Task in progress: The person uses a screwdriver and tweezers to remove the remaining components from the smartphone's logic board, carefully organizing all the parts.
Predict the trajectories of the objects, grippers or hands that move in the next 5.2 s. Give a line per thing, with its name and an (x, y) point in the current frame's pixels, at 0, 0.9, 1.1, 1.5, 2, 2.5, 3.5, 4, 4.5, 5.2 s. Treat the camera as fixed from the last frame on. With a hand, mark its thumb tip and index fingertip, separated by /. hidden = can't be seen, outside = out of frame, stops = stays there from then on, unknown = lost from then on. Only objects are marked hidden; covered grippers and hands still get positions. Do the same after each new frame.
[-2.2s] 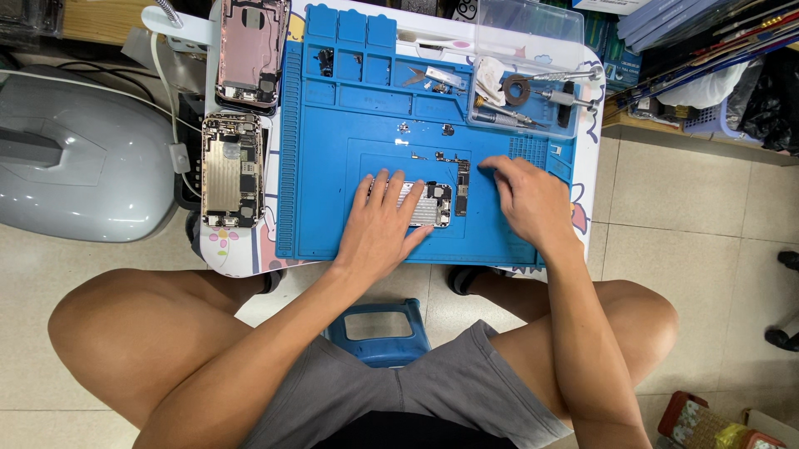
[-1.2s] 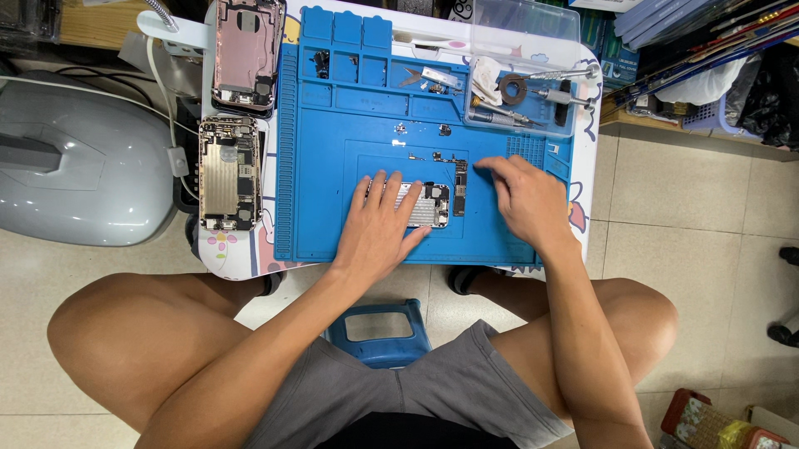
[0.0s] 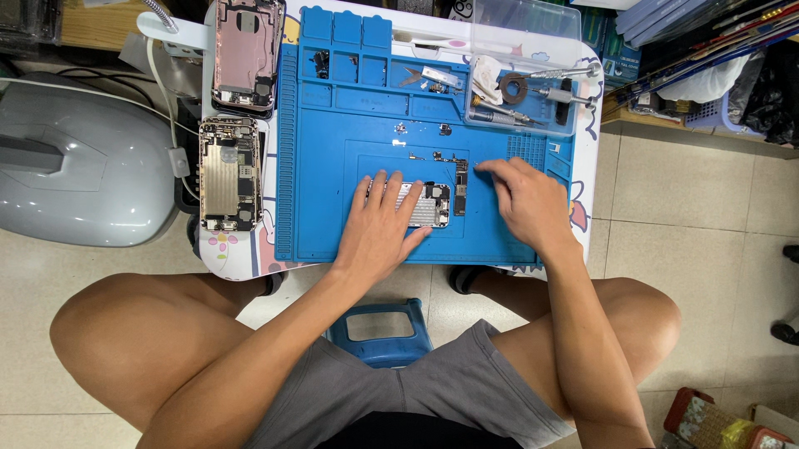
blue precision screwdriver: hidden hidden hidden hidden hidden (496, 158) (499, 152) (501, 149) (501, 148) (555, 105)
right hand: (498, 175)/(479, 170) (497, 176)/(479, 171) (496, 178)/(476, 172) (497, 178)/(477, 174) (494, 175)/(480, 171) (477, 170)/(477, 170) (485, 163)/(484, 161) (483, 164)/(484, 164) (486, 161)/(485, 160) (551, 109)/(546, 98)

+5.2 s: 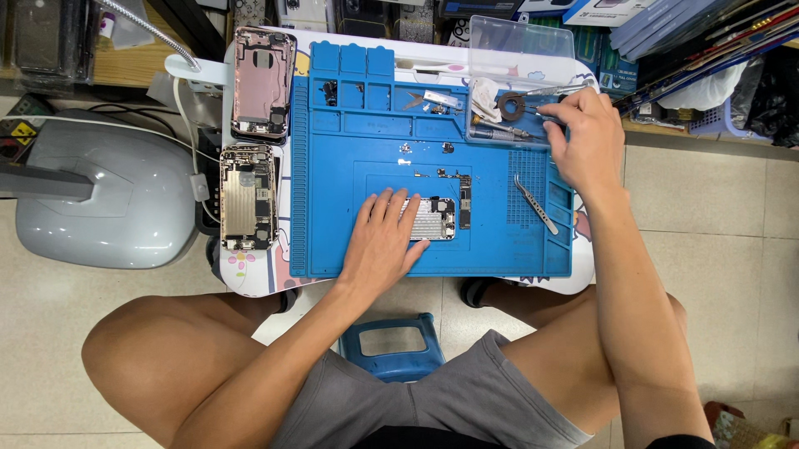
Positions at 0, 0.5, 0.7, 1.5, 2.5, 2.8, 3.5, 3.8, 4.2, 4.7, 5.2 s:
blue precision screwdriver: (553, 121) (556, 124) (560, 125) (560, 129) (587, 135) (545, 203) (519, 195) (477, 188) (457, 186) (452, 188) (445, 188)
left hand: (428, 242)/(417, 199) (428, 242)/(417, 198) (425, 243)/(417, 198) (397, 244)/(395, 195) (387, 241)/(395, 192) (386, 240)/(391, 196) (428, 236)/(428, 195) (433, 234)/(430, 200) (433, 234)/(428, 201) (434, 234)/(428, 201) (433, 235)/(425, 210)
right hand: (549, 125)/(543, 115) (549, 129)/(544, 119) (566, 119)/(566, 114) (589, 112)/(601, 128) (604, 131)/(612, 134) (550, 198)/(553, 197) (512, 187)/(509, 191) (467, 183)/(466, 187) (446, 182)/(450, 184) (442, 186)/(447, 186) (430, 185)/(438, 186)

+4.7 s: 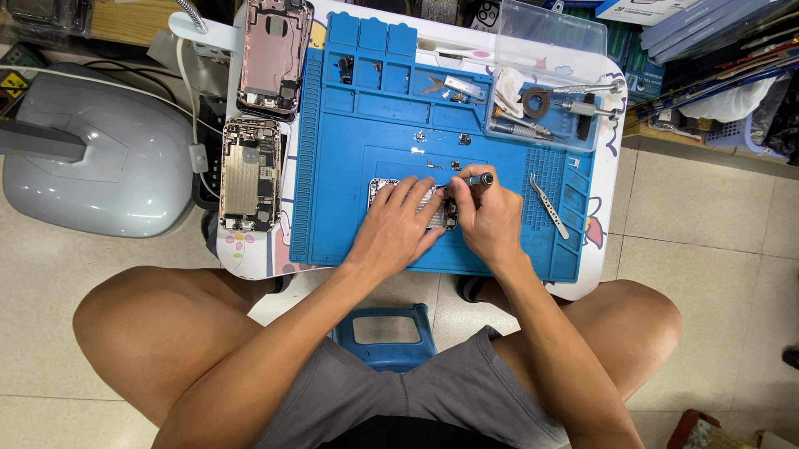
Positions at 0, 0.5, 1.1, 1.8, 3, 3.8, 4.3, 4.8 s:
blue precision screwdriver: (467, 182) (461, 183) (453, 176) (448, 176) (453, 180) (461, 183) stops
right hand: (456, 180)/(461, 180) (445, 178)/(453, 179) (451, 165)/(463, 174) (449, 166)/(445, 158) (451, 175)/(447, 167) (455, 186)/(451, 170) (457, 191)/(455, 175) (455, 193)/(453, 179)

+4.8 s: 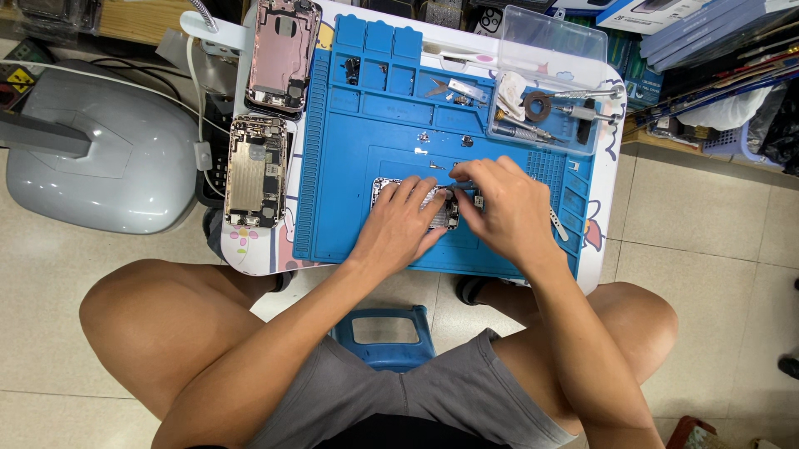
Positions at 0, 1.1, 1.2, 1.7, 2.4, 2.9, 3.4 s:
blue precision screwdriver: (464, 185) (498, 192) (508, 194) (532, 234) (521, 250) (520, 246) hidden
right hand: (457, 193)/(456, 179) (480, 189)/(485, 185) (492, 189)/(495, 188) (526, 235)/(528, 223) (504, 242)/(506, 242) (505, 242)/(504, 237) (511, 239)/(505, 234)

